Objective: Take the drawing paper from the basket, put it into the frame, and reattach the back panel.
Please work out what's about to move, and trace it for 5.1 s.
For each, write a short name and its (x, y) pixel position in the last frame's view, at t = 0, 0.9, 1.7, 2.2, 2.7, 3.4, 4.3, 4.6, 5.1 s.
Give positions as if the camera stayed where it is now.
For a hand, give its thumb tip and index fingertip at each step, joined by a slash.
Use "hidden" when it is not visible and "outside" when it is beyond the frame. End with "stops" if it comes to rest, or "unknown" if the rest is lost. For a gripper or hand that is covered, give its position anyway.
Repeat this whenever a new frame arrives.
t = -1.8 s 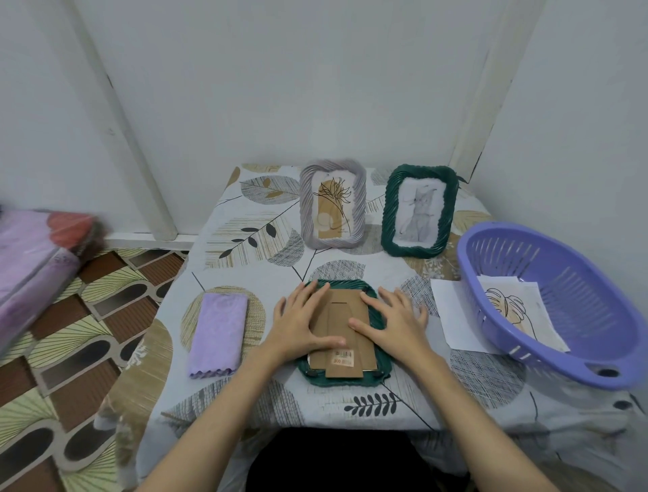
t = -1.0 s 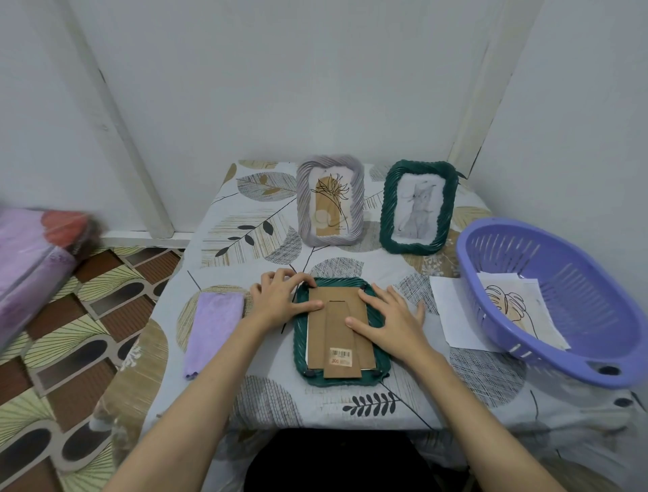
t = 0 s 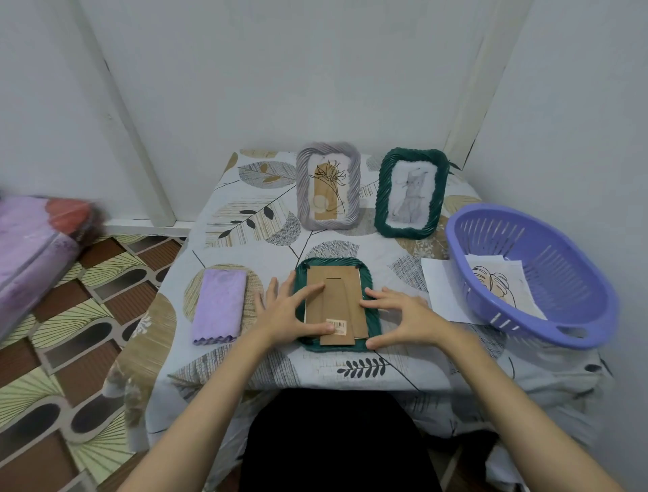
green picture frame with rose drawing: (335, 304) (336, 305) (334, 304) (334, 305) (334, 305) (334, 305) (331, 282) (298, 281) (320, 288)
left hand: (334, 329)/(326, 284) (333, 329)/(326, 284) (316, 332)/(315, 307) (315, 339)/(319, 311) (306, 316)/(317, 309) (314, 333)/(315, 307) (344, 272)/(326, 231) (300, 272)/(308, 231) (289, 299)/(283, 252)
right hand: (364, 347)/(356, 301) (359, 328)/(351, 300) (342, 338)/(341, 317) (342, 337)/(342, 317) (343, 337)/(342, 316) (341, 339)/(340, 313) (356, 286)/(370, 245) (335, 299)/(332, 257) (351, 300)/(355, 263)

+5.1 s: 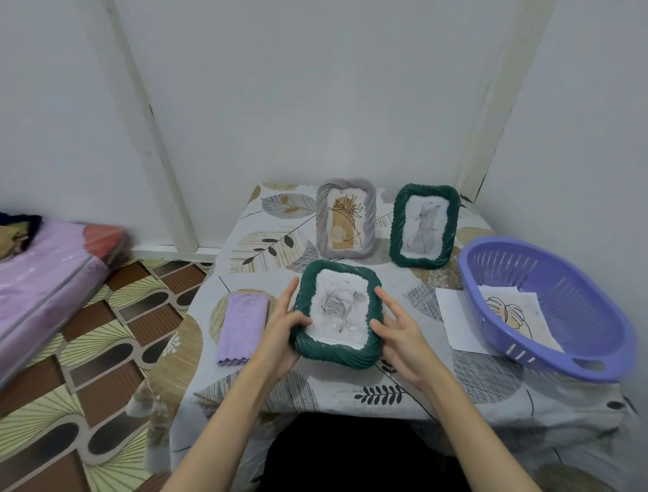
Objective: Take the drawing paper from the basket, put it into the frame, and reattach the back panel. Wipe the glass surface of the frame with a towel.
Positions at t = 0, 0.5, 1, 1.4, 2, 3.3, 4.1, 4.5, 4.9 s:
green picture frame with rose drawing: (338, 313) (333, 327) (175, 309) (157, 313) (254, 303) (335, 318) stops
lilac towel: (242, 328) (242, 328) (242, 328) (240, 327) (318, 299) (351, 303) (341, 313) (322, 303) (318, 287)
left hand: (309, 323)/(305, 278) (305, 342)/(301, 287) (147, 340)/(120, 284) (131, 345)/(104, 291) (230, 330)/(209, 275) (320, 342)/(306, 280) (320, 346)/(303, 285) (319, 347)/(302, 284) (325, 345)/(306, 282)
right hand: (368, 326)/(371, 290) (361, 338)/(362, 294) (266, 323)/(267, 296) (251, 328)/(271, 285) (331, 295)/(318, 265) (343, 312)/(351, 283) (340, 324)/(336, 298) (330, 314)/(316, 296) (326, 300)/(314, 283)

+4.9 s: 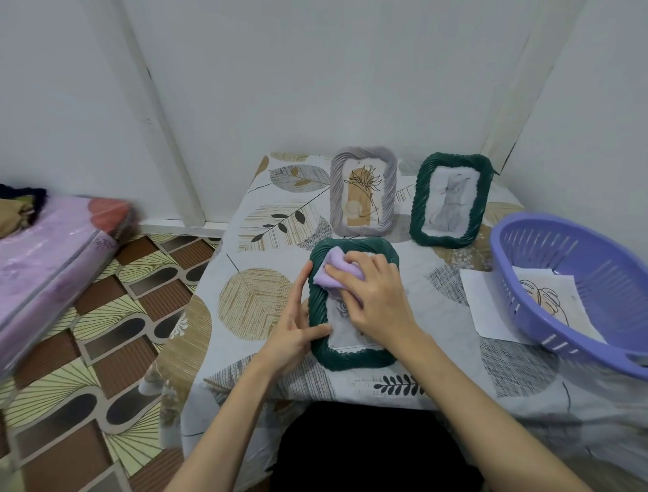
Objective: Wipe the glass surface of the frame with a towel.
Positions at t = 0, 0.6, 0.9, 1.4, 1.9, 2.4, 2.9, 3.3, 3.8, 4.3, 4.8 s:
green picture frame with rose drawing: (353, 303) (355, 303) (357, 302) (353, 305) (356, 303) (358, 302) (364, 296) stops
lilac towel: (336, 270) (340, 280) (374, 288) (380, 297) (381, 298) (376, 298) (380, 282) (372, 325) (386, 321) (376, 318) (381, 310)
right hand: (344, 283)/(330, 265) (351, 292)/(332, 277) (384, 301)/(367, 276) (383, 310)/(378, 282) (387, 312)/(379, 283) (384, 308)/(377, 282) (391, 289)/(384, 267) (380, 338)/(369, 316) (392, 333)/(380, 312) (389, 327)/(370, 313) (376, 324)/(377, 299)

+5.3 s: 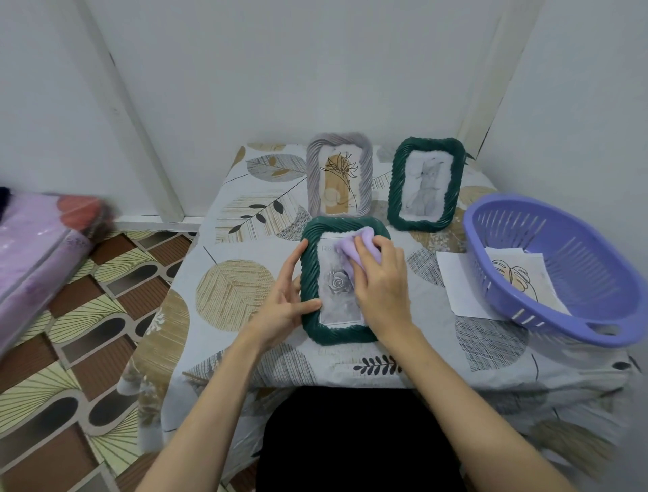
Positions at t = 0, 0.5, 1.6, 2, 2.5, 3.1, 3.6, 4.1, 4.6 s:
green picture frame with rose drawing: (346, 279) (343, 280) (340, 278) (332, 279) (316, 268) (163, 245) (215, 228) (300, 240) (301, 233)
lilac towel: (357, 246) (330, 275) (362, 255) (321, 287) (343, 319) (275, 306) (276, 318) stops
left hand: (325, 305)/(313, 243) (323, 307)/(311, 245) (314, 291)/(305, 242) (307, 288)/(296, 242) (290, 281)/(277, 237) (147, 267)/(109, 226) (189, 248)/(163, 201) (267, 252)/(256, 202) (270, 257)/(253, 193)
right hand: (358, 261)/(359, 238) (339, 286)/(327, 261) (370, 267)/(367, 243) (315, 296)/(311, 272) (325, 308)/(323, 279) (250, 310)/(266, 268) (281, 265)/(296, 239) (323, 228)/(327, 202) (326, 234)/(333, 167)

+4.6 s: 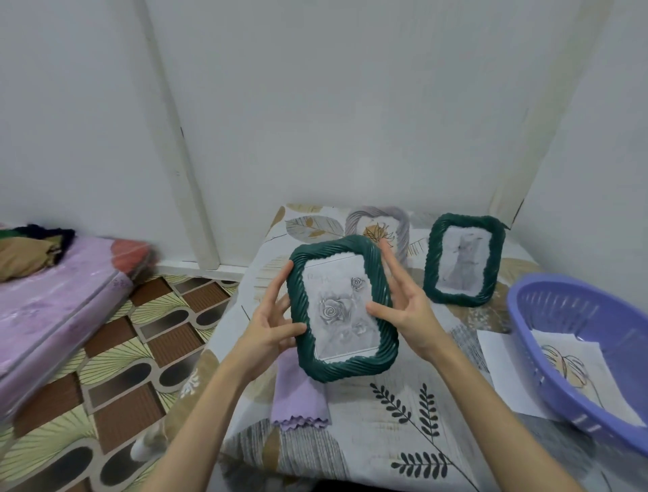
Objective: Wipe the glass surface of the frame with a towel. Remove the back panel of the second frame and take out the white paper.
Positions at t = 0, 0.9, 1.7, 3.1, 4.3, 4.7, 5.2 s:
green picture frame with rose drawing: (342, 307) (290, 239) (298, 245) stops
gray picture frame: (379, 229) (379, 229) (379, 229) (376, 245) (431, 329) (400, 337) (408, 360)
left hand: (309, 329)/(298, 265) (272, 253)/(264, 212) (280, 259)/(272, 217) (362, 259)/(354, 214) (436, 317)/(423, 270) (384, 339)/(382, 277) (407, 355)/(362, 295)
right hand: (366, 309)/(376, 246) (310, 238)/(310, 203) (320, 246)/(317, 206) (388, 257)/(398, 220) (448, 335)/(468, 282) (435, 337)/(432, 304) (421, 373)/(431, 328)

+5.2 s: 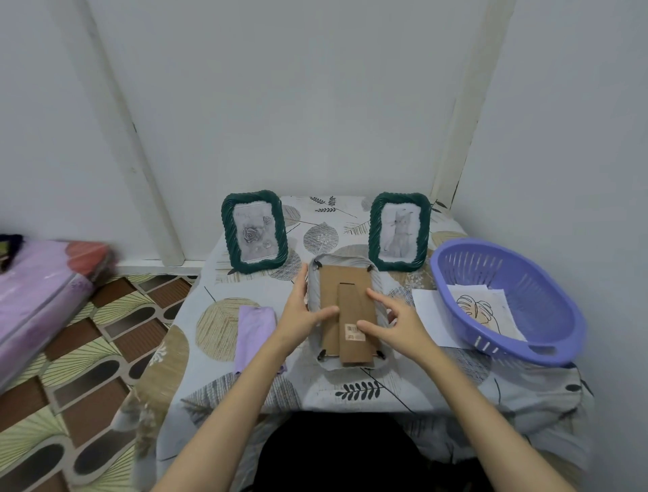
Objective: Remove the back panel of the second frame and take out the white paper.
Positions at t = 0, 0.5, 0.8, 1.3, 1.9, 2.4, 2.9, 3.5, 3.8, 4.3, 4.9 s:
gray picture frame: (347, 312) (346, 336) (344, 338) (347, 340) (348, 340) (344, 337) (345, 325) stops
left hand: (343, 306)/(308, 263) (338, 329)/(311, 291) (335, 327)/(310, 296) (342, 325)/(324, 303) (338, 326)/(325, 296) (339, 350)/(324, 309) (331, 366)/(324, 337) (329, 365)/(325, 353) (329, 364)/(325, 358) (328, 343)/(319, 319) (348, 347)/(325, 312)
right hand: (357, 321)/(366, 286) (357, 336)/(368, 310) (359, 338)/(366, 314) (345, 323)/(365, 301) (344, 324)/(361, 300) (359, 365)/(365, 316) (361, 372)/(364, 338) (362, 369)/(369, 353) (362, 371)/(367, 357) (362, 349)/(372, 322) (351, 338)/(365, 311)

